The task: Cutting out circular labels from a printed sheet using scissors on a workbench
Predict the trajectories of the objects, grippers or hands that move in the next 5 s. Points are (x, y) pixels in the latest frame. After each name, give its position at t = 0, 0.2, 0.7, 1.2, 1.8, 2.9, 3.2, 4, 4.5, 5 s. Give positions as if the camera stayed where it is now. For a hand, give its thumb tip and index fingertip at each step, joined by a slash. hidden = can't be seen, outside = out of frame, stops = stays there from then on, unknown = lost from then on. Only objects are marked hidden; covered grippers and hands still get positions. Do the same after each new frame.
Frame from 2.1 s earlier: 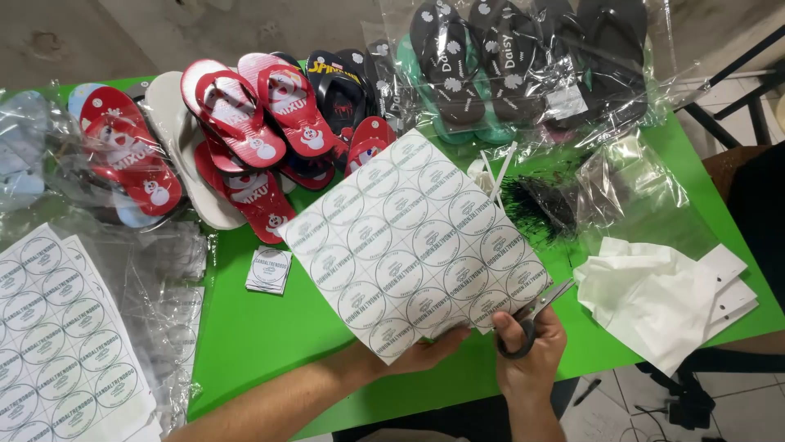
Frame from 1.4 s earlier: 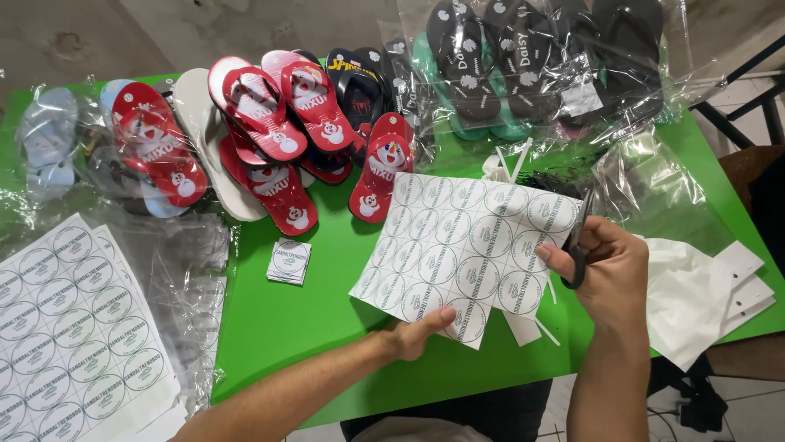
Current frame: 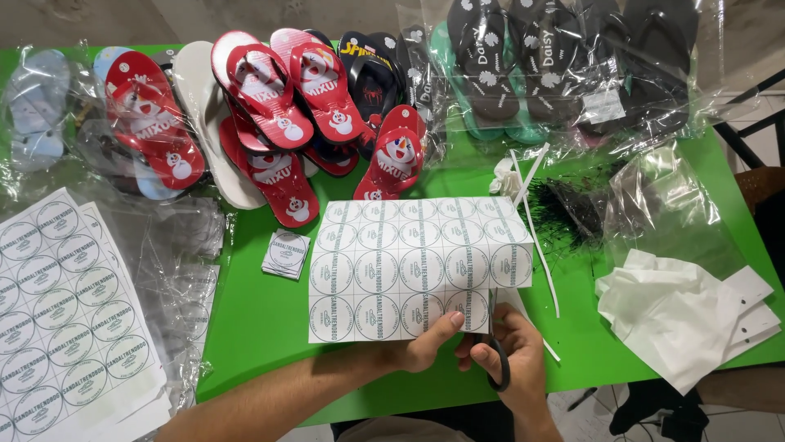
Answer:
white sheet of printed circular labels: (415, 264) (417, 258) (417, 264) (420, 263) (427, 263) stops
left hand: (464, 315)/(463, 350) (467, 315)/(464, 350) (466, 315)/(468, 352) (471, 317)/(468, 355) (470, 317)/(483, 321) (469, 321)/(481, 322) (473, 324)/(478, 346) (471, 323)/(487, 312) (472, 325)/(483, 330) (472, 326)/(480, 335)
right hand: (472, 352)/(471, 320) (472, 346)/(473, 320) (470, 342)/(477, 327) (472, 340)/(478, 326) (478, 335)/(484, 326) (477, 339)/(490, 334) stops

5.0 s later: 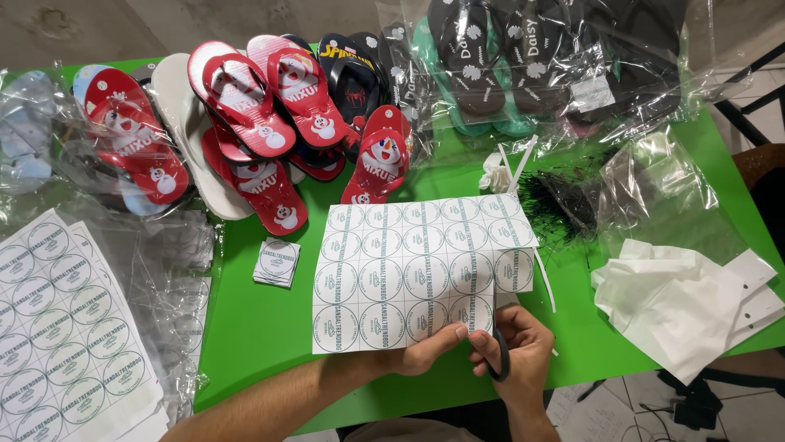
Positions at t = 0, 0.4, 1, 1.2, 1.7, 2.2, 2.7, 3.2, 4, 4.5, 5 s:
left hand: (463, 326)/(473, 334) (467, 327)/(470, 359) (469, 330)/(471, 362) (469, 330)/(470, 361) (468, 332)/(470, 361) (468, 332)/(470, 361) (467, 332)/(473, 350) (466, 332)/(482, 332) (465, 333)/(486, 317) (465, 335)/(484, 337) (466, 333)/(487, 312)

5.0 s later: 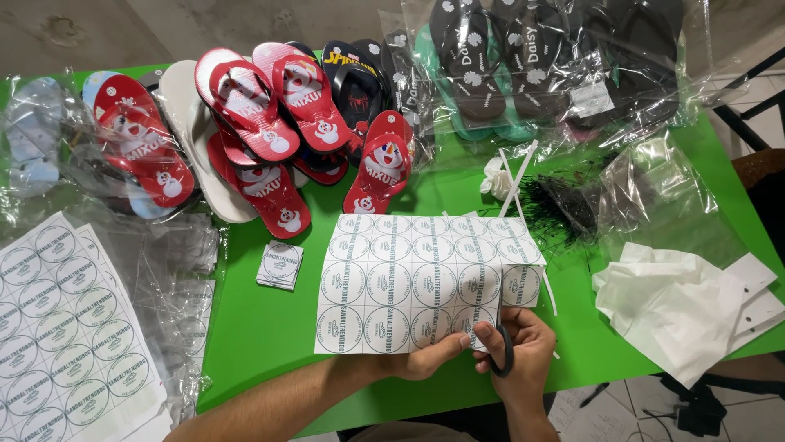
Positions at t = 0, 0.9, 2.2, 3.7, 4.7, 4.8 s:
white sheet of printed circular labels: (426, 279) (427, 280) (428, 279) (414, 268) (415, 265) (415, 260)
black-handled scissors: (500, 327) (503, 326) (503, 326) (532, 329) (515, 324) (511, 320)
left hand: (467, 335)/(488, 314) (469, 337)/(493, 321) (469, 337)/(492, 322) (444, 330)/(456, 326) (428, 342)/(446, 348) (430, 339)/(423, 348)
right hand: (479, 326)/(487, 318) (481, 324)/(490, 318) (481, 324)/(488, 319) (494, 318)/(539, 299) (493, 303)/(522, 301) (492, 302)/(518, 298)

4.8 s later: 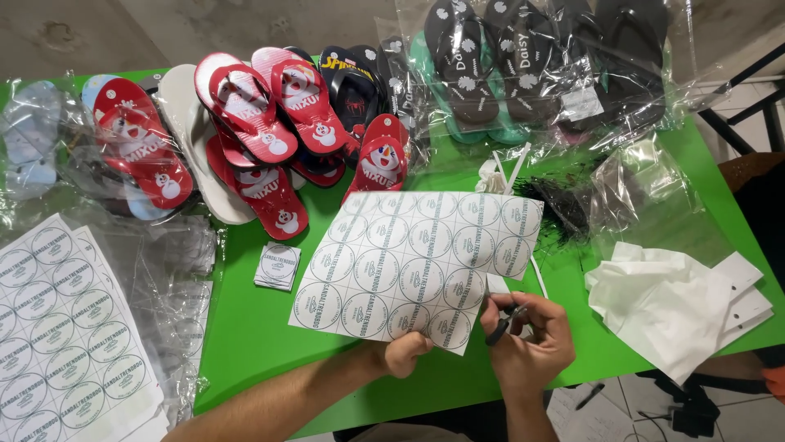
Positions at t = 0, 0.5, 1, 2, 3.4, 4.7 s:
white sheet of printed circular labels: (412, 264) (410, 241) (401, 237) (471, 232) (401, 202) (407, 212)
black-handled scissors: (508, 320) (517, 309) (484, 321) (593, 320) (487, 343) (487, 336)
left hand: (427, 342)/(421, 352) (426, 330)/(411, 342) (421, 327)/(410, 340) (425, 345)/(469, 283) (461, 285)/(463, 299) (471, 297)/(463, 296)
right hand: (489, 303)/(515, 298) (489, 308)/(511, 290) (463, 324)/(485, 297) (566, 296)/(592, 304) (463, 363)/(469, 349) (464, 349)/(465, 333)

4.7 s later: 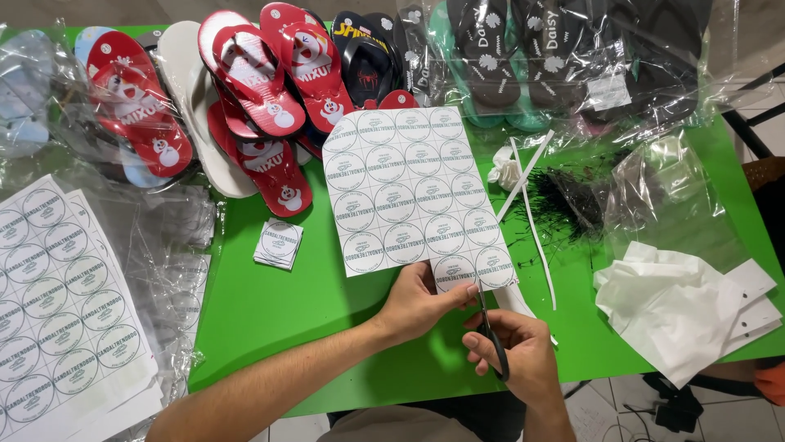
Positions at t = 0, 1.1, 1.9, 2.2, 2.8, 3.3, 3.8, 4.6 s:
left hand: (475, 289)/(466, 286) (475, 288)/(467, 288) (463, 275)/(456, 301) (464, 278)/(453, 298) (466, 280)/(451, 302) (466, 284)/(455, 303) (469, 288)/(433, 311) (471, 288)/(429, 309)

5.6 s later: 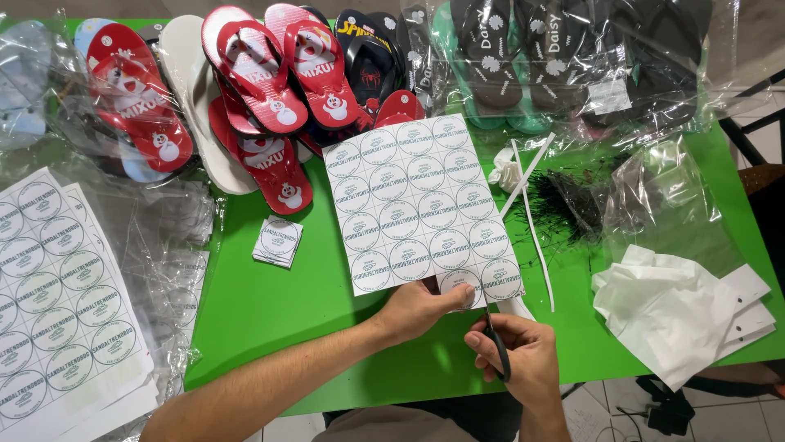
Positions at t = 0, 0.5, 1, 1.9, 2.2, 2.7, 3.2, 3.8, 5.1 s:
left hand: (473, 292)/(426, 310) (472, 292)/(442, 313) (475, 294)/(433, 313) (474, 297)/(470, 313) (474, 297)/(467, 316) (474, 297)/(458, 322) (473, 298)/(472, 313) (475, 300)/(478, 308) (473, 299)/(476, 304)

